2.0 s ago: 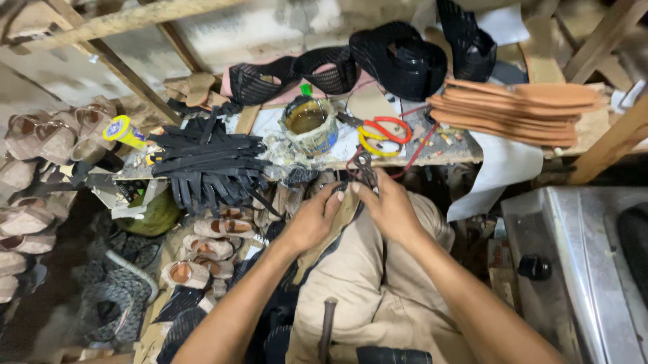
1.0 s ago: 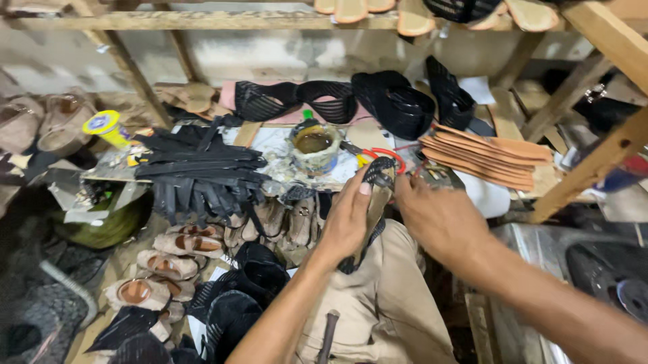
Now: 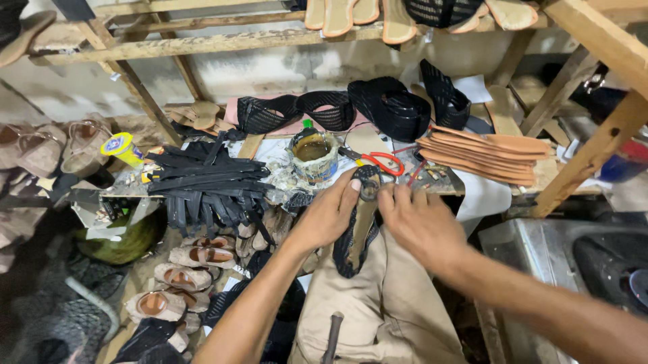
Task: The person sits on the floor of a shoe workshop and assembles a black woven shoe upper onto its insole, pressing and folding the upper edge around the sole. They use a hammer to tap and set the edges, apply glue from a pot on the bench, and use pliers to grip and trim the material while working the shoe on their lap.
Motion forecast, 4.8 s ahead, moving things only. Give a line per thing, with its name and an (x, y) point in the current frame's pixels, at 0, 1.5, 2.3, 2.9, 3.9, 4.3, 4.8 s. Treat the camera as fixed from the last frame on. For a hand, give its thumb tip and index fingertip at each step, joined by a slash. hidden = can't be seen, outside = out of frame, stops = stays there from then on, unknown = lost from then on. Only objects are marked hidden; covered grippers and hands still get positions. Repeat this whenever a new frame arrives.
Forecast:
black woven shoe on last: (357, 222) (305, 217) (392, 236) (396, 255) (397, 265) (393, 267) (315, 215)
black-handled cobbler's hammer: (333, 341) (333, 341) (396, 323) (451, 254) (442, 280) (445, 283) (420, 238)
metal lasting pincers: (390, 190) (374, 146) stops
left hand: (356, 182)/(360, 167) (276, 181)/(288, 177) (383, 185)/(401, 191) (382, 197)/(408, 209) (371, 195)/(408, 205) (399, 207)/(410, 212) (281, 179)/(302, 162)
right hand: (402, 206)/(397, 185) (367, 153)/(373, 130) (396, 311)/(387, 295) (436, 239)/(433, 217) (422, 283)/(427, 262) (432, 279)/(433, 261) (412, 236)/(402, 235)

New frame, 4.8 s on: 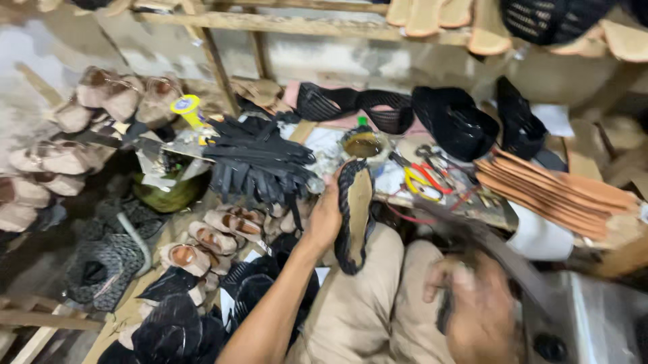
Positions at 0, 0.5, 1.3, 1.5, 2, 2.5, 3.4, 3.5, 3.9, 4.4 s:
black woven shoe on last: (354, 215) (356, 229) (377, 259) (375, 274) (390, 268) (379, 258) (483, 291) (514, 306) outside (441, 274)
black-handled cobbler's hammer: (461, 268) (386, 327) outside stops
left hand: (330, 172)/(353, 160) (363, 225)/(359, 203) (376, 254)/(377, 230) (317, 184)/(340, 178) (332, 208)/(371, 194) (337, 201)/(362, 197) (442, 213)/(478, 221) (469, 227)/(495, 236) (436, 248)/(453, 260) (424, 219)/(444, 209)
right hand: (453, 263)/(441, 259) (380, 328)/(382, 297) (434, 304)/(443, 274) (442, 316)/(412, 278) (413, 321)/(444, 296) (393, 303)/(418, 260) (471, 363)/(504, 338) outside outside (492, 313)/(479, 298)

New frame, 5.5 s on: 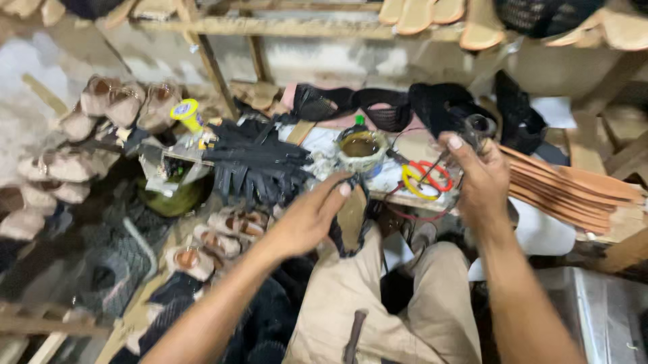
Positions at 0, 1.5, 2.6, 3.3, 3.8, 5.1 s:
black woven shoe on last: (349, 215) (369, 238) (374, 239) (370, 245) (364, 246) (358, 257)
metal lasting pincers: (478, 136) (384, 238) (393, 241) (387, 245) (374, 245) (347, 284)
left hand: (343, 194)/(346, 178) (363, 229)/(375, 212) (376, 236)/(379, 215) (373, 237)/(381, 215) (367, 229)/(377, 218) (327, 270)/(339, 256)
right hand: (450, 149)/(453, 150) (404, 268)/(404, 250) (405, 270)/(404, 260) (393, 275)/(393, 264) (384, 276)/(381, 266) (359, 303)/(359, 288)

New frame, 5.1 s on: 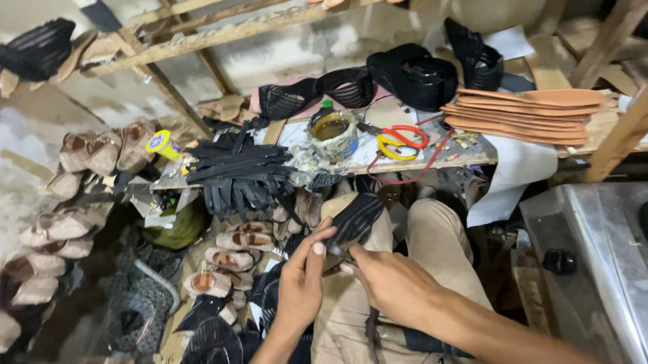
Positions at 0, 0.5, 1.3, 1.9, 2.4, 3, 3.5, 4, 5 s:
black woven shoe on last: (349, 227) (337, 217) (337, 223) (339, 218) stops
metal lasting pincers: (349, 258) (348, 262) (356, 274) (347, 270) (357, 270) (355, 274) (347, 266) (355, 266) (351, 259)
left hand: (323, 247)/(332, 233) (326, 264)/(325, 243) (332, 274)/(324, 249) (329, 266)/(329, 245) (337, 275)/(327, 247) (334, 273)/(324, 247) (327, 263)/(321, 241) (340, 271)/(325, 243) (334, 259)/(319, 230)
right hand: (362, 271)/(360, 259) (364, 282)/(363, 276) (373, 288)/(376, 283) (370, 281)/(362, 267) (367, 286)/(376, 283) (367, 289)/(373, 288) (358, 281)/(358, 273) (357, 280)/(365, 280) (370, 271)/(363, 258)

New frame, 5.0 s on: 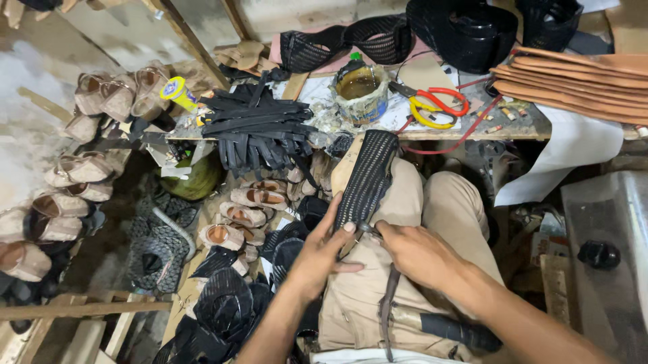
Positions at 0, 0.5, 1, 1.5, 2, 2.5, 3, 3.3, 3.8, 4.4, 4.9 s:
black woven shoe on last: (363, 184) (365, 185) (367, 187) (373, 191) (378, 187) (372, 186) (369, 197) (341, 171) (368, 171) (320, 176) (343, 186)
black-handled cobbler's hammer: (425, 322) (425, 322) (425, 322) (425, 322) (425, 322) (425, 322) (425, 322) (425, 322) (425, 322) (425, 322) (397, 205)
metal lasting pincers: (371, 231) (373, 225) (371, 225) (382, 236) (389, 231) (378, 222) (429, 85) (429, 78) stops
left hand: (352, 228)/(339, 195) (360, 230)/(337, 192) (355, 221)/(341, 188) (366, 238)/(342, 200) (369, 236)/(345, 194) (365, 208)/(352, 180) (352, 238)/(330, 183) (333, 140)/(308, 109) (335, 95)/(367, 117) (295, 131)/(314, 132) (311, 145)/(319, 150)
right hand: (389, 243)/(382, 229) (404, 241)/(393, 222) (403, 240)/(392, 226) (413, 261)/(400, 238) (419, 256)/(406, 234) (402, 239)/(393, 229) (432, 110)/(434, 86) (376, 151)/(360, 145) (379, 161)/(380, 145) (397, 229)/(383, 240) (402, 201)/(391, 214)

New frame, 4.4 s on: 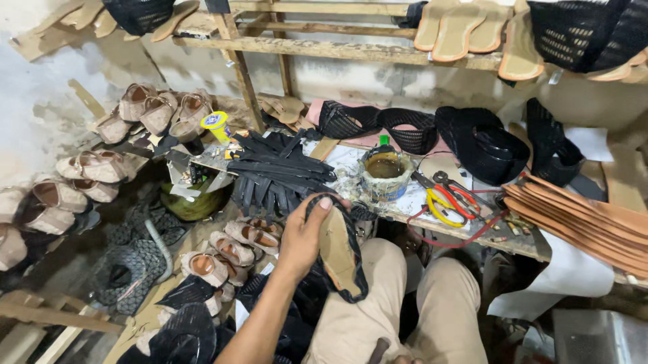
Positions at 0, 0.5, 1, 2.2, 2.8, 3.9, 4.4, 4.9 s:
black woven shoe on last: (337, 248) (357, 263) (358, 270) (370, 265) (360, 279) (415, 269) (404, 263) (548, 345)
black-handled cobbler's hammer: (380, 352) (399, 291) (398, 284) (403, 310) hidden (370, 362) (370, 362) hidden
left hand: (326, 201)/(341, 205) (337, 219)/(342, 223) (339, 224)/(346, 227) (339, 213)/(345, 226) (326, 195)/(348, 194) (349, 241)/(360, 233) (392, 296)/(375, 251) (484, 349)/(492, 308)
right hand: (395, 316)/(377, 321) (407, 291)/(393, 299) (403, 283)/(391, 294) (444, 308)/(408, 304) (428, 323)/(422, 318) (453, 258)/(452, 234) (420, 267)/(437, 218) outside/(526, 360)

